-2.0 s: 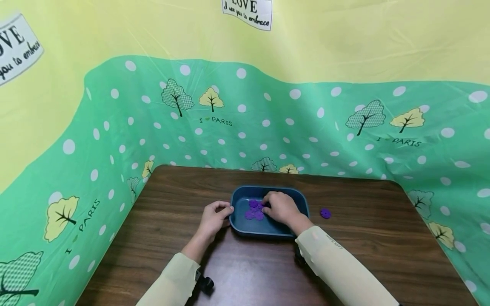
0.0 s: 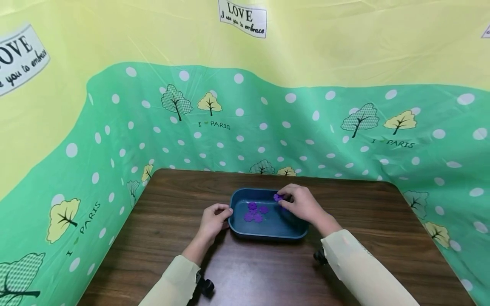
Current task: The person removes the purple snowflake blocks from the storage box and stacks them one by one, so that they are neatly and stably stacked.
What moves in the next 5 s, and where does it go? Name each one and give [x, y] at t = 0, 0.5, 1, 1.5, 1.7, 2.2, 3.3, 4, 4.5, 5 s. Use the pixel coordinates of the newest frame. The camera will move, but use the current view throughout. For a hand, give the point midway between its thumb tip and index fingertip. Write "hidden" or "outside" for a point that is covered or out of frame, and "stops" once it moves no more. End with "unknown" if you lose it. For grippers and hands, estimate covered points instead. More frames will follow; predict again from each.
purple snowflake block: [277, 198] [296, 197] [312, 202] [322, 210] [322, 212] stops
right hand: [286, 199] [305, 199] [322, 204] [332, 212] [333, 214] [333, 216] [333, 217] [333, 212] [323, 199] [296, 197]

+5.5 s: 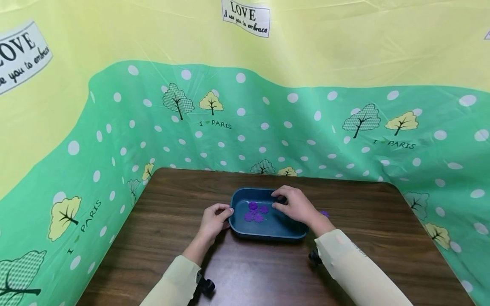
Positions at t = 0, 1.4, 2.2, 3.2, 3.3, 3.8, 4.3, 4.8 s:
right hand: [280, 202] [270, 212] [269, 213] [270, 213] [270, 213] [269, 213] [270, 213] [272, 216]

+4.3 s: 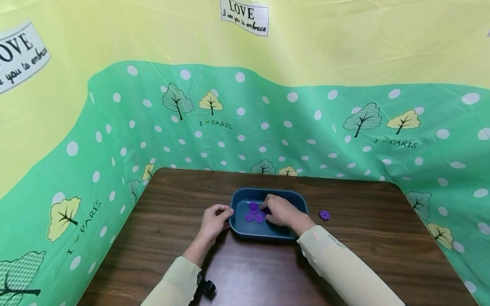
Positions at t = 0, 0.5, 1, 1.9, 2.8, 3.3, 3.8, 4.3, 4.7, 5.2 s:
purple snowflake block: [264, 211] [265, 212] [264, 212] [263, 212] [264, 213] [267, 212] [272, 209] [283, 205] [296, 203] [315, 203]
right hand: [270, 213] [273, 216] [273, 214] [271, 213] [272, 214] [273, 213] [279, 212] [290, 208] [304, 205] [324, 205]

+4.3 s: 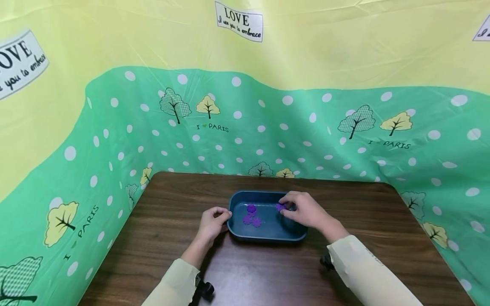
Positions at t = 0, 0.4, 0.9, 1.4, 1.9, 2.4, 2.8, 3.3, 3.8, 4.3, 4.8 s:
purple snowflake block: [280, 207] [293, 204] [312, 204] [321, 211] [321, 215] stops
right hand: [287, 210] [301, 206] [321, 206] [332, 212] [333, 217] [332, 216] [331, 216] [331, 216] [332, 217] [333, 211] [318, 201]

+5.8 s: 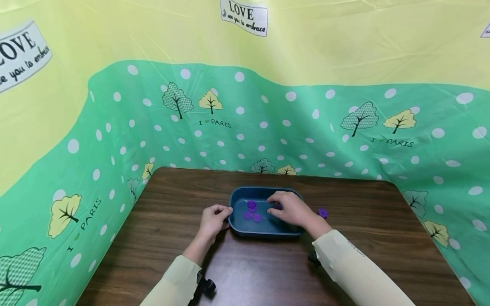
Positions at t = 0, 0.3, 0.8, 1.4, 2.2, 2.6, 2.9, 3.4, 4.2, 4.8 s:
purple snowflake block: [257, 218] [257, 218] [257, 218] [258, 218] [258, 218] [262, 215] [268, 211] [279, 204] [307, 201] [322, 207]
right hand: [275, 208] [269, 213] [265, 219] [264, 221] [264, 219] [268, 216] [274, 213] [286, 207] [314, 203] [331, 209]

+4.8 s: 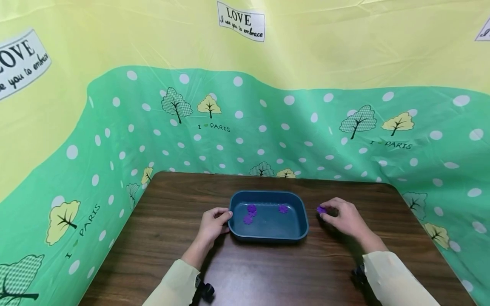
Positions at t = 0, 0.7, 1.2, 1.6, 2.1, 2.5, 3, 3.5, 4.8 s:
right hand: [330, 212] [332, 216] [331, 216] [331, 216] [331, 216] [331, 212] [320, 201] [299, 199] [259, 210]

